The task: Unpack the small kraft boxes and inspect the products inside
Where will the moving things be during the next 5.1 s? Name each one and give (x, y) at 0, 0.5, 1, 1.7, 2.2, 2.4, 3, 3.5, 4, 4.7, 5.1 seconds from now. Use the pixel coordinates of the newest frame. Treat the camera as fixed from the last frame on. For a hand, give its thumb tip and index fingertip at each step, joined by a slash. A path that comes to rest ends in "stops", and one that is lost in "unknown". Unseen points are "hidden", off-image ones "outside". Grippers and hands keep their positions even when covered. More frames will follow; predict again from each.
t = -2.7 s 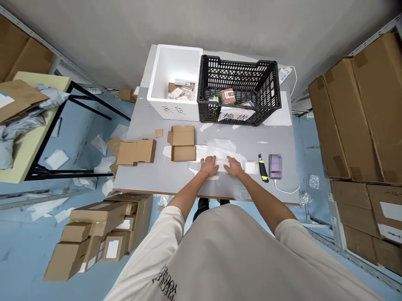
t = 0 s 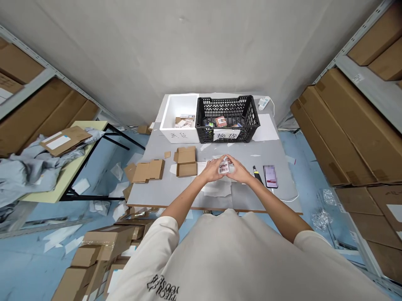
small clear product case: (224, 166) (225, 166) (225, 168) (225, 166) (228, 163) (225, 162) (226, 166) (225, 163) (223, 163) (202, 159) (193, 145)
left hand: (225, 175)/(226, 155) (224, 175)/(222, 153) (223, 176)/(223, 157) (223, 171)/(223, 162) (223, 168)/(224, 164) (221, 166)/(220, 157) (226, 173)/(223, 160) (225, 167)/(225, 164) (222, 167)/(221, 164) (189, 155)/(193, 155) (176, 144)/(176, 143)
right hand: (227, 174)/(227, 155) (225, 176)/(228, 155) (229, 176)/(226, 157) (228, 171)/(227, 163) (228, 168)/(229, 159) (230, 166)/(231, 156) (230, 165)/(230, 162) (231, 166)/(229, 161) (229, 165)/(230, 161) (198, 158)/(201, 157) (182, 143)/(186, 142)

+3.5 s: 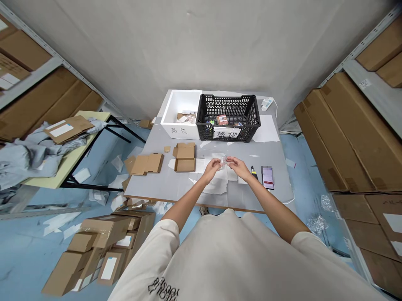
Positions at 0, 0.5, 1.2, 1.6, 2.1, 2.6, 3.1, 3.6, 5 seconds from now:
small clear product case: (223, 161) (221, 161) (201, 155) (193, 141) (192, 127) (191, 115) stops
white tissue wrapping sheet: (217, 179) (217, 179) (217, 179) (217, 179) (217, 179) (217, 179) (217, 179) (217, 173) (185, 160)
left hand: (222, 164)/(222, 162) (219, 164)/(218, 161) (186, 150)/(190, 150) (175, 139)/(175, 138) (175, 125)/(174, 123) (182, 134)/(182, 132) (205, 158)/(206, 155) (210, 175)/(212, 169) (179, 169)/(182, 164)
right hand: (228, 163)/(226, 158) (226, 163)/(228, 159) (195, 154)/(199, 153) (181, 138)/(185, 137) (181, 125)/(185, 124) (188, 129)/(189, 130) (215, 157)/(213, 155) (223, 175)/(220, 168) (185, 168)/(183, 168)

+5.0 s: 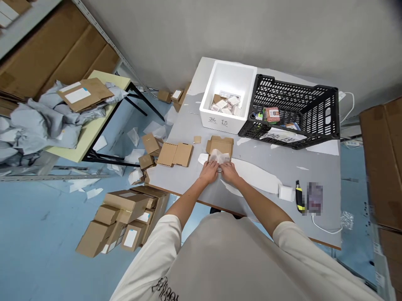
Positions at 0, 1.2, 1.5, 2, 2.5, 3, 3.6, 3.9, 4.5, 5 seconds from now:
white tissue wrapping sheet: (286, 193) (277, 188) (282, 190) (284, 191) (285, 184) (267, 176) (264, 181) (262, 181) (265, 179) (267, 177)
left hand: (216, 172)/(220, 165) (275, 197)/(279, 191) (290, 201)/(293, 192) (294, 201)/(298, 193) (302, 199)/(303, 189) (274, 187)/(274, 181) (270, 200)/(267, 183) (267, 198)/(267, 185) (273, 197)/(273, 191) (276, 198)/(273, 191)
right hand: (223, 171)/(219, 169) (286, 197)/(280, 190) (301, 204)/(298, 195) (307, 205)/(303, 196) (304, 195)/(304, 186) (286, 194)/(280, 188) (276, 199)/(276, 193) (277, 196)/(275, 194) (287, 199)/(281, 193) (282, 198)/(281, 189)

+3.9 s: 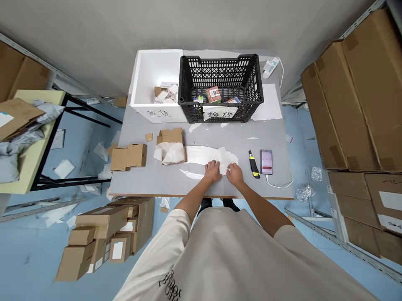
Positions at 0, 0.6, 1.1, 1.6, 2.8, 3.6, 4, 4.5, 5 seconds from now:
small clear product case: hidden hidden hidden (224, 168) (225, 167) (226, 164) (224, 160) (225, 163) (225, 158)
left hand: (221, 175)/(219, 163) (225, 173)/(225, 167) (228, 172)/(225, 167) (211, 169)/(209, 168) (216, 178)/(217, 168) (218, 165)/(219, 162) (216, 160)/(219, 156) (218, 159)/(220, 153) (224, 161)/(222, 156)
right hand: (228, 170)/(227, 169) (237, 171)/(233, 166) (233, 171)/(232, 163) (230, 171)/(229, 162) (227, 170)/(229, 161) (227, 171)/(231, 158) (228, 167)/(230, 156) (230, 164)/(230, 160) (229, 163)/(231, 160)

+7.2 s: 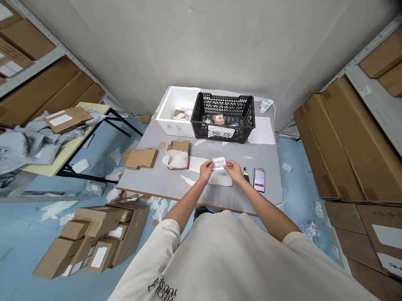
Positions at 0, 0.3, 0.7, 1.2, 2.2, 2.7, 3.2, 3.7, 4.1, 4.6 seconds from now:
small clear product case: (219, 163) (210, 157) (184, 138) (175, 122) (181, 108) hidden hidden hidden hidden hidden
white tissue wrapping sheet: (220, 176) (220, 176) (220, 176) (220, 176) (220, 176) (220, 176) (222, 174) (220, 174) (201, 163) (178, 157)
left hand: (215, 163)/(214, 162) (207, 162)/(206, 159) (181, 141)/(181, 139) (171, 125)/(172, 123) (192, 144)/(193, 142) (217, 170)/(219, 166) (217, 177)/(218, 170) (215, 174)/(216, 174) (197, 164)/(198, 164) (169, 158)/(172, 158)
right hand: (223, 166)/(225, 163) (215, 159)/(216, 157) (189, 141)/(190, 138) (178, 126)/(180, 123) (202, 144)/(201, 142) (227, 171)/(225, 168) (226, 179)/(227, 171) (224, 176)/(223, 176) (207, 164)/(206, 165) (179, 159)/(179, 159)

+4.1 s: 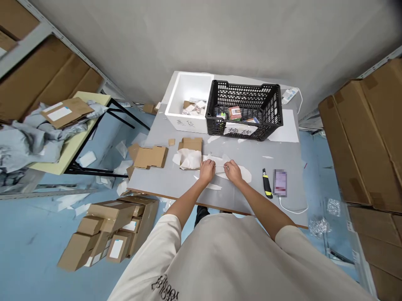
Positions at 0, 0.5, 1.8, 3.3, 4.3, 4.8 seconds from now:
small open kraft box: (190, 150) (190, 150) (189, 152) (125, 178) (102, 186) (102, 186)
white tissue wrapping sheet: (189, 159) (189, 159) (191, 161) (147, 180) (126, 185) (126, 185)
white tissue wrapping sheet: (217, 163) (194, 157) (197, 159) (153, 173) (133, 182) (133, 182)
left hand: (214, 166)/(216, 166) (183, 159)/(185, 159) (178, 162)/(178, 160) (124, 201)/(119, 196) (105, 189)/(100, 181) (141, 174)/(142, 166)
right hand: (226, 167)/(224, 167) (194, 160)/(193, 160) (193, 160)/(196, 159) (133, 191)/(134, 185) (115, 177)/(117, 173) (153, 166)/(153, 162)

